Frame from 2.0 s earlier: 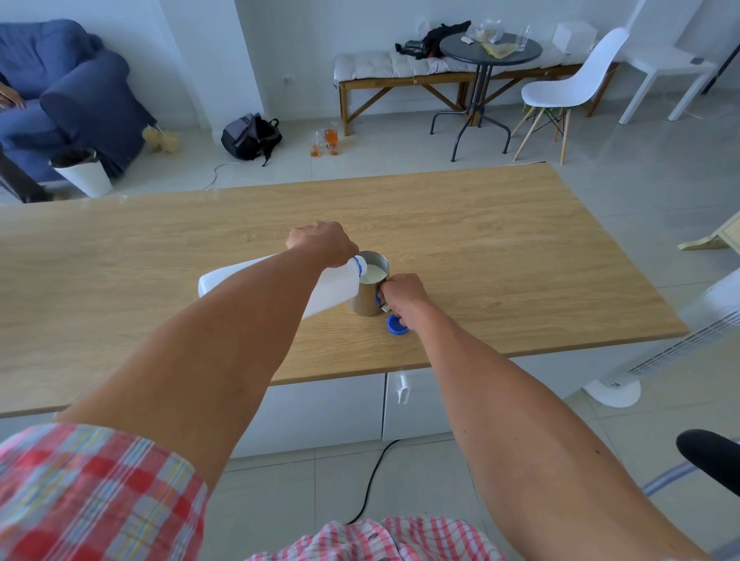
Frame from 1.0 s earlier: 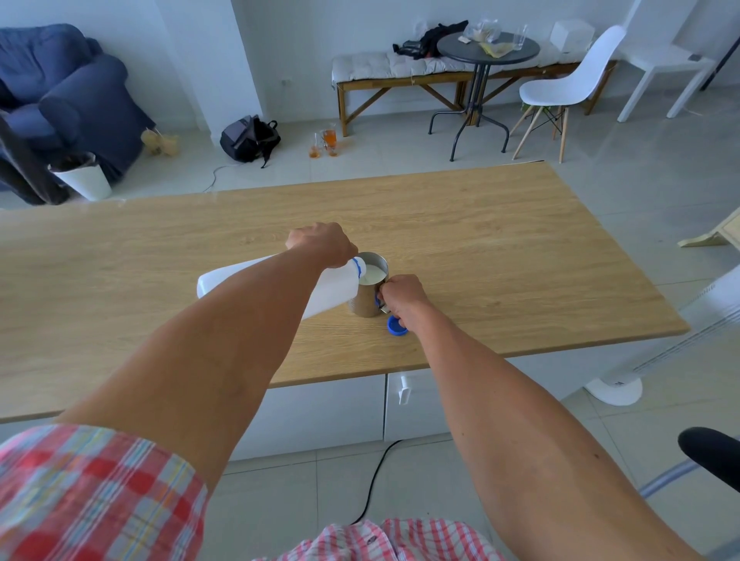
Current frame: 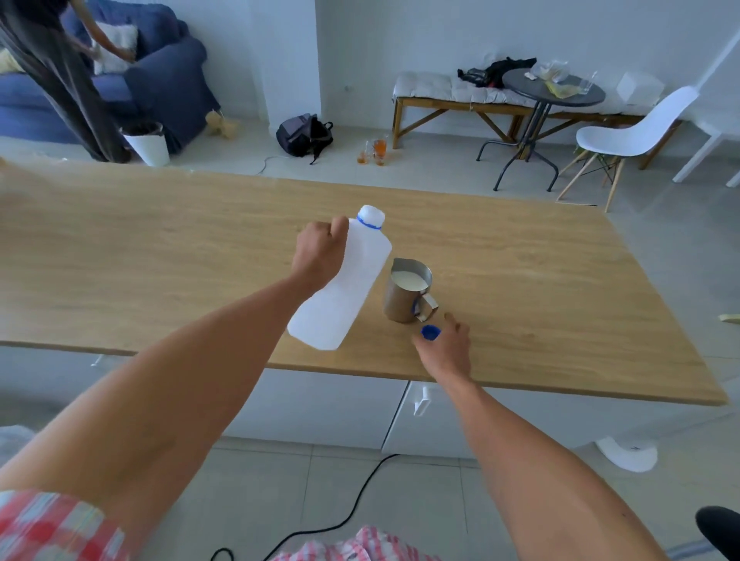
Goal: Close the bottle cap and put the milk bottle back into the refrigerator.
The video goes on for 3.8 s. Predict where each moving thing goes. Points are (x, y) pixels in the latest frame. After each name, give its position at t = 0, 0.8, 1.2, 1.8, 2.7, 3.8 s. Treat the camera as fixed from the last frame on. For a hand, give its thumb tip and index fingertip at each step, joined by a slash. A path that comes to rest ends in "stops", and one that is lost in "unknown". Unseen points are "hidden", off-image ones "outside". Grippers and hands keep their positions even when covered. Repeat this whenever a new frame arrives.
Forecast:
blue bottle cap: (430, 332) (426, 239) (347, 223) (344, 227) (337, 224) (341, 208)
left hand: (336, 224)/(324, 242) (316, 246)/(318, 279) (318, 243)/(320, 279) (318, 246)/(323, 280) (313, 244)/(323, 281) (309, 231)/(299, 260)
right hand: (418, 333)/(444, 317) (414, 243)/(432, 238) (339, 237)/(359, 226) (334, 234)/(359, 224) (331, 225)/(350, 223) (367, 286)/(354, 289)

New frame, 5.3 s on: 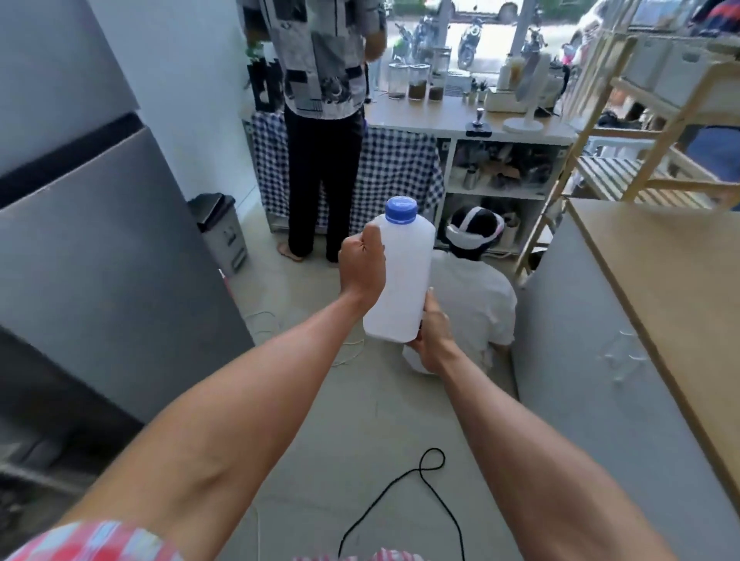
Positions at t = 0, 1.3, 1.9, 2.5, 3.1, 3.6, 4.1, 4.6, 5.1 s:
white plastic milk bottle: (400, 275) (10, 278) outside outside (81, 304) (176, 276) (215, 276) (239, 272) (232, 273)
blue bottle cap: (401, 209) outside outside outside (32, 258) (126, 263) (181, 271) (228, 250) (220, 243)
gray lower refrigerator door: (121, 283) (121, 283) (139, 252) (140, 268) (190, 274) (236, 239) (227, 221) (228, 219) (225, 227)
left hand: (376, 230)/(377, 258) outside outside outside (14, 291)/(57, 304) (128, 288)/(152, 278) (178, 288)/(198, 285) (216, 274)/(232, 274) (189, 260)/(200, 260)
right hand: (430, 282)/(407, 294) (59, 290)/(53, 317) outside outside (138, 193)/(151, 188) (237, 164)/(244, 174) (233, 153)/(250, 168) (233, 154)/(249, 167) (227, 156)/(243, 172)

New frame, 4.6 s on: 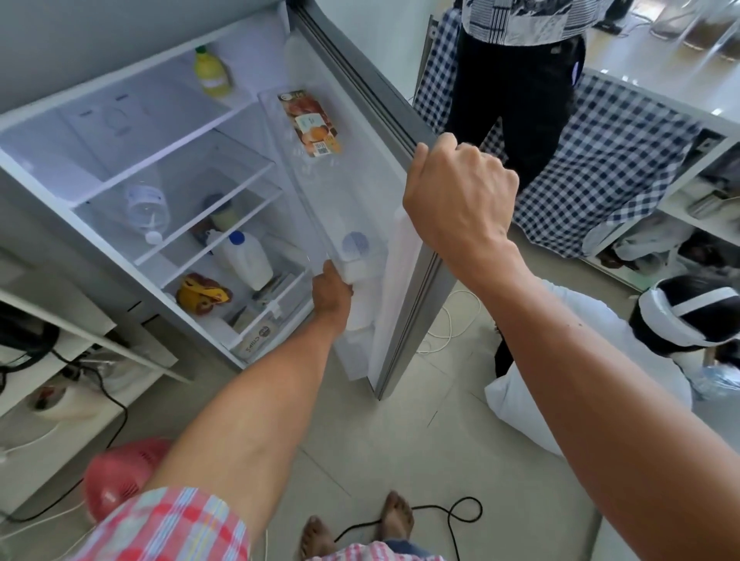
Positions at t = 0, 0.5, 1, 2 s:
gray lower refrigerator door: (372, 208) (363, 222) (298, 270) (267, 215)
left hand: (330, 271)/(348, 281) (302, 257)/(316, 262) (201, 225)/(231, 260) (117, 196)/(33, 157)
right hand: (431, 141)/(445, 171) (420, 145)/(432, 179) (275, 172)/(299, 193) (177, 182)/(143, 123)

